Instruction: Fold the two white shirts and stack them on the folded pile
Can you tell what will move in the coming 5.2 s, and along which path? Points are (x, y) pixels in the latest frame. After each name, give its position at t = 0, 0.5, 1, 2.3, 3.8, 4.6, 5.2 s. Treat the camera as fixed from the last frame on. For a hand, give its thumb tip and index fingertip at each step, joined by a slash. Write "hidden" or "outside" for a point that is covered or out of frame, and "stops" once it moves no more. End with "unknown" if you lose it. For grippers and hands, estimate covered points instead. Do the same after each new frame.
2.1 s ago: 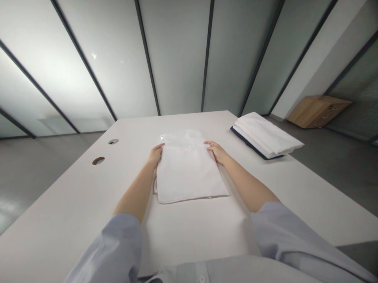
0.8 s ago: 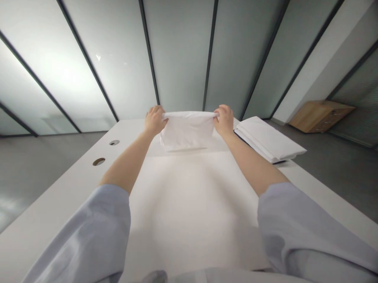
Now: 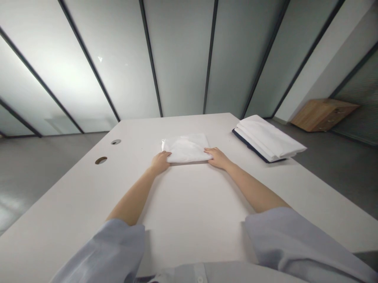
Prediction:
left hand: (167, 164)/(171, 155) (166, 161)/(167, 155) (165, 164)/(167, 157) (164, 155)/(159, 148) (160, 152)/(158, 147) (157, 152)/(155, 148) (155, 152)/(151, 146)
right hand: (209, 161)/(201, 154) (207, 164)/(203, 155) (206, 164)/(202, 158) (209, 153)/(209, 142) (197, 151)/(202, 150) stops

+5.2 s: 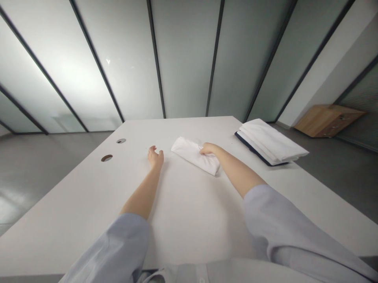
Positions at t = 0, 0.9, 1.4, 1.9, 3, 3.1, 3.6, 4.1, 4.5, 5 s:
white shirt: (195, 156) (265, 132) (267, 134) (271, 131) (275, 133) stops
left hand: (159, 152)/(155, 146) (161, 152)/(156, 146) (162, 152)/(156, 147) (162, 152)/(158, 147) (178, 160)/(172, 150) (179, 161)/(173, 150) (180, 162)/(173, 153) (180, 162)/(173, 154) unknown
right hand: (202, 154)/(202, 152) (272, 122)/(275, 125) (273, 134)/(280, 134) (281, 127)/(282, 128) (201, 160)/(204, 152) (201, 160)/(205, 152) stops

